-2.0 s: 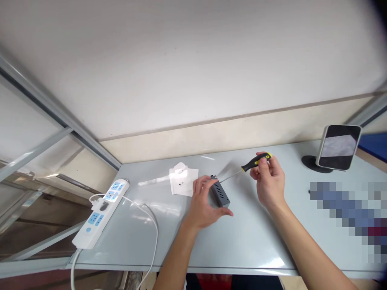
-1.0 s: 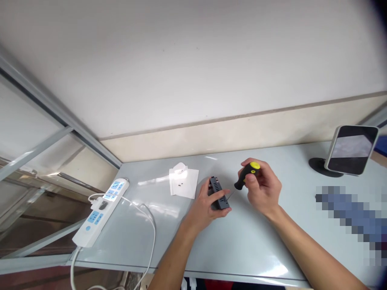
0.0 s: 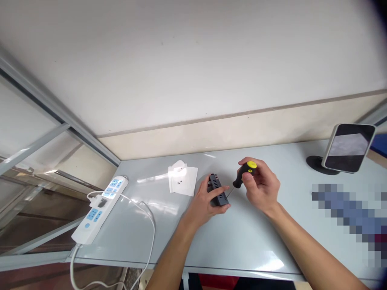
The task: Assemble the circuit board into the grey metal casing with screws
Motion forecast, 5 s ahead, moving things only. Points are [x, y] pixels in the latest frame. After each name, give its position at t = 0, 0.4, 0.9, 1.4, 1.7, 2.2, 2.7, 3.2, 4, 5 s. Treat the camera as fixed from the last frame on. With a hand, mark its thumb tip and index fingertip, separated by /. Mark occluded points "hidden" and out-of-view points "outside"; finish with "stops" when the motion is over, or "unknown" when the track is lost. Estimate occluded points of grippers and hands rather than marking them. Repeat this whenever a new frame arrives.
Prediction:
black and yellow screwdriver: [242, 176] [241, 176] [240, 175] [237, 180] [237, 176] [240, 176] [240, 175] [238, 175] [237, 162] [203, 180]
left hand: [229, 209]/[229, 189] [229, 209]/[229, 189] [230, 209]/[228, 188] [229, 207]/[229, 187] [229, 207]/[229, 188] [228, 207]/[229, 188] [228, 206]/[230, 188] [227, 206]/[228, 188] [227, 203]/[225, 185] [178, 190]/[179, 178]
right hand: [241, 172]/[239, 165] [240, 172]/[238, 165] [238, 181]/[239, 172] [237, 183]/[236, 175] [244, 173]/[234, 170] [248, 171]/[234, 171] [248, 170]/[233, 169] [248, 170]/[230, 167] [244, 153]/[243, 160] [208, 182]/[205, 177]

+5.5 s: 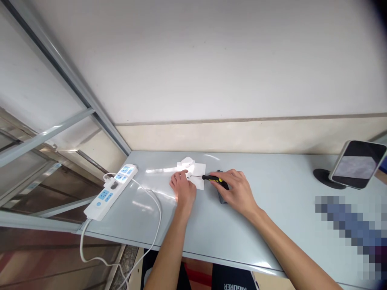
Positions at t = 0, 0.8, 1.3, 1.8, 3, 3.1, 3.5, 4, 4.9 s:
grey metal casing: [222, 194] [222, 194] [222, 194] [222, 194] [222, 194] [222, 194] [222, 194] [223, 187] [223, 186]
black and yellow screwdriver: [213, 179] [221, 172] [221, 174] [223, 172] [231, 169] [231, 169] [252, 163] [244, 149] [249, 159]
left hand: [185, 184]/[188, 173] [195, 175]/[196, 173] [193, 175]/[196, 174] [194, 175]/[197, 175] [204, 178]/[208, 179] [205, 179]/[208, 178] [223, 193]/[210, 170] [234, 207]/[219, 170] [230, 206]/[224, 172]
right hand: [213, 181]/[209, 175] [224, 175]/[222, 170] [223, 176]/[222, 171] [226, 174]/[226, 167] [236, 170]/[230, 163] [236, 171]/[231, 163] [259, 162]/[254, 156] [253, 143]/[246, 142] [257, 158]/[253, 153]

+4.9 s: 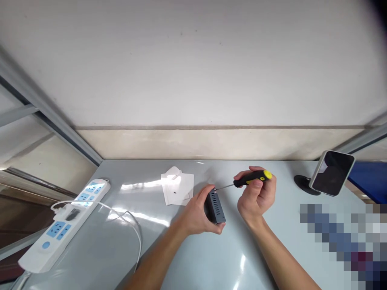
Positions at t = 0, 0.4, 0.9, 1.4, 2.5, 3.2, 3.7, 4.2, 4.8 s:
black and yellow screwdriver: [246, 179] [242, 178] [236, 171] [227, 169] [235, 174] [227, 168] [227, 174] [226, 171] [227, 174]
right hand: [256, 179]/[250, 171] [250, 176]/[244, 169] [245, 167]/[231, 167] [231, 169]/[223, 165] [227, 167]/[235, 167] [236, 160]/[223, 160] [236, 166]/[224, 165] [232, 163]/[222, 159] [228, 169]/[228, 165]

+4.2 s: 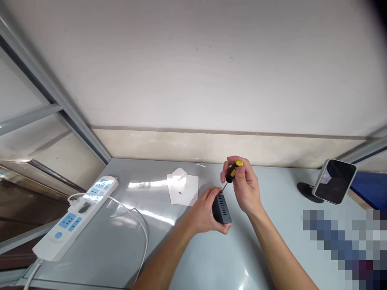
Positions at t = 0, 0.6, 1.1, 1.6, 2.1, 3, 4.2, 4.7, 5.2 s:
right hand: [240, 165]/[229, 161] [235, 170]/[235, 167] [234, 167]/[235, 164] [233, 168]/[234, 166] [238, 168]/[240, 166] [235, 167]/[234, 163] [232, 172]/[232, 164] [226, 169]/[232, 161] [233, 166]/[240, 161]

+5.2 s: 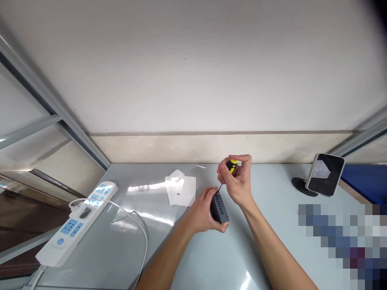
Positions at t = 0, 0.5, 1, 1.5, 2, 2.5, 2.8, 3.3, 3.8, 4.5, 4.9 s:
black and yellow screwdriver: [230, 168] [236, 173] [239, 168] [242, 170] [241, 171] [239, 172] [240, 171] [242, 170] [203, 181] [204, 183] [204, 185]
left hand: [227, 229]/[220, 189] [227, 228]/[220, 188] [229, 223]/[216, 184] [232, 236]/[224, 191] [227, 220]/[218, 190] [222, 206]/[213, 184] [222, 209]/[217, 191] [226, 223]/[221, 199] [222, 209]/[222, 189] [174, 189]/[178, 186] [174, 190]/[177, 187]
right hand: [224, 164]/[231, 159] [230, 169]/[232, 167] [242, 162]/[239, 159] [247, 162]/[245, 168] [247, 163]/[244, 168] [244, 163]/[243, 169] [246, 163]/[243, 168] [248, 162]/[243, 168] [204, 184]/[204, 180] [205, 183]/[204, 182] [204, 186]/[202, 184]

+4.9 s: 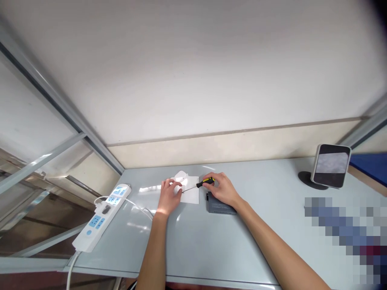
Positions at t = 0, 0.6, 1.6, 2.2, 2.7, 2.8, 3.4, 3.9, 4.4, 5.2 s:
grey metal casing: [221, 204] [221, 204] [221, 204] [221, 204] [221, 204] [221, 204] [221, 204] [222, 203] [225, 206] [226, 215]
black and yellow screwdriver: [204, 182] [206, 181] [207, 180] [207, 182] [207, 180] [207, 181] [207, 180] [232, 165] [253, 183] [270, 219]
small black screw: hidden [185, 191] [185, 191] [184, 193] [186, 189] [186, 190] [187, 190] [205, 163] [225, 170] [235, 203]
left hand: [179, 189]/[182, 186] [182, 192]/[186, 191] [183, 191]/[185, 191] [180, 193]/[185, 191] [184, 191]/[185, 192] [184, 191]/[185, 191] [185, 190]/[186, 190] [207, 210]/[216, 199] [223, 220]/[223, 211] [234, 235]/[234, 204]
right hand: [204, 183]/[203, 181] [206, 181]/[205, 180] [207, 180]/[206, 180] [207, 181]/[206, 181] [209, 179]/[207, 179] [209, 179]/[207, 179] [209, 179]/[207, 178] [233, 164]/[234, 164] [258, 179]/[256, 181] [278, 219]/[277, 212]

